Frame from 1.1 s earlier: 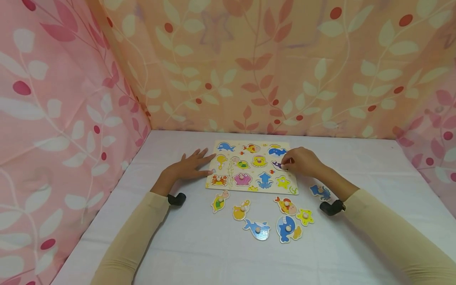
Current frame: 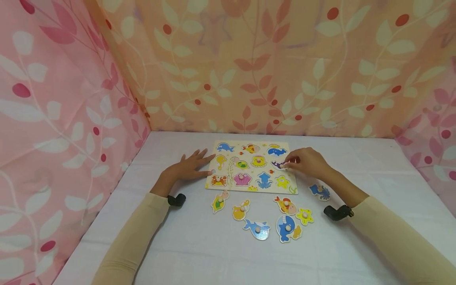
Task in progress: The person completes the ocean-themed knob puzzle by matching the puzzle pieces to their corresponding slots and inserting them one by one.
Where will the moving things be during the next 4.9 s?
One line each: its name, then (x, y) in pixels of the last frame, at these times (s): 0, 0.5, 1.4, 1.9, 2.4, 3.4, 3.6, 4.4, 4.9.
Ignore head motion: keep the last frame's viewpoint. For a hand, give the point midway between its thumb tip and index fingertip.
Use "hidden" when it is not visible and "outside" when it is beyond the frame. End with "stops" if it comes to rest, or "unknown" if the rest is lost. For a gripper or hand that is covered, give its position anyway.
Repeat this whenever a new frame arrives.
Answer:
blue squid puzzle piece: (320, 191) (320, 191) (320, 191) (320, 191) (320, 192) (320, 192) (320, 191) (316, 187) (308, 187)
right hand: (285, 166) (296, 172) (314, 181) (318, 186) (319, 192) (318, 192) (318, 192) (314, 188) (308, 187)

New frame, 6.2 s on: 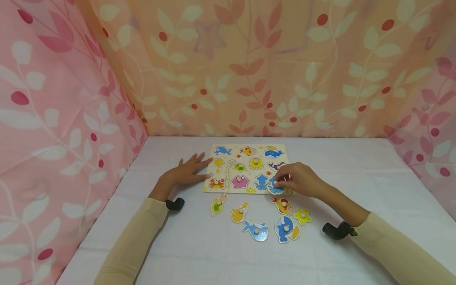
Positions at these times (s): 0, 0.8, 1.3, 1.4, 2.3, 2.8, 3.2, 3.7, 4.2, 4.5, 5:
blue squid puzzle piece: (275, 185) (266, 181) (264, 182) stops
right hand: (274, 186) (266, 181) (263, 182) (263, 182) (260, 183) (260, 184) (260, 183) (265, 183) (277, 191) (281, 198) (283, 205)

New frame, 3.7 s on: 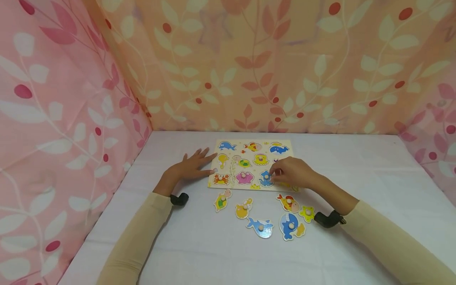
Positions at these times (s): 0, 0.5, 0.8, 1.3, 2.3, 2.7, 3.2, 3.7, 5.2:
right hand: (270, 180) (282, 188) (286, 195) (288, 203) stops

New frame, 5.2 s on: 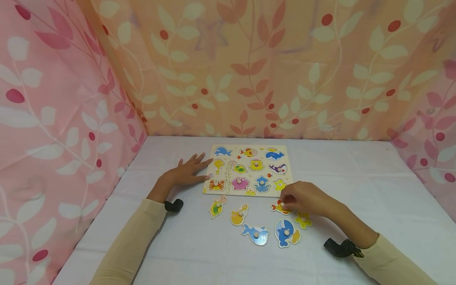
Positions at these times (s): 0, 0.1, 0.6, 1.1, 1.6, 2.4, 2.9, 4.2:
red and yellow fish puzzle piece: (284, 207) (284, 207) (282, 207) (280, 204) (277, 192) (263, 168) (256, 158) (249, 152)
right hand: (282, 209) (281, 209) (281, 209) (280, 207) (276, 194) (265, 171) (257, 160) (249, 152)

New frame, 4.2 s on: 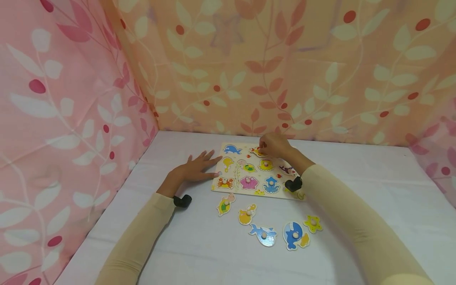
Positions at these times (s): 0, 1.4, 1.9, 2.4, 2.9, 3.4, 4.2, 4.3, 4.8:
right hand: (259, 152) (257, 152) (257, 152) (260, 151) (269, 163) (280, 176) (305, 199) (307, 202) (315, 220)

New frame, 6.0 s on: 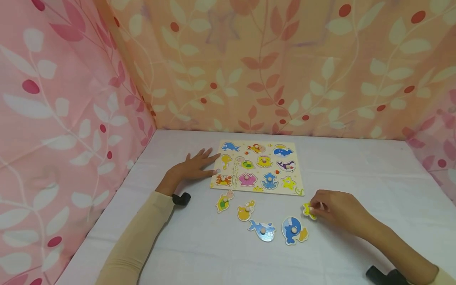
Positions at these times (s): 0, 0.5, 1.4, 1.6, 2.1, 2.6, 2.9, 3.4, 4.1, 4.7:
yellow starfish puzzle piece: (311, 211) (306, 199) (294, 185) (292, 183) stops
right hand: (311, 213) (307, 203) (294, 187) (291, 185) stops

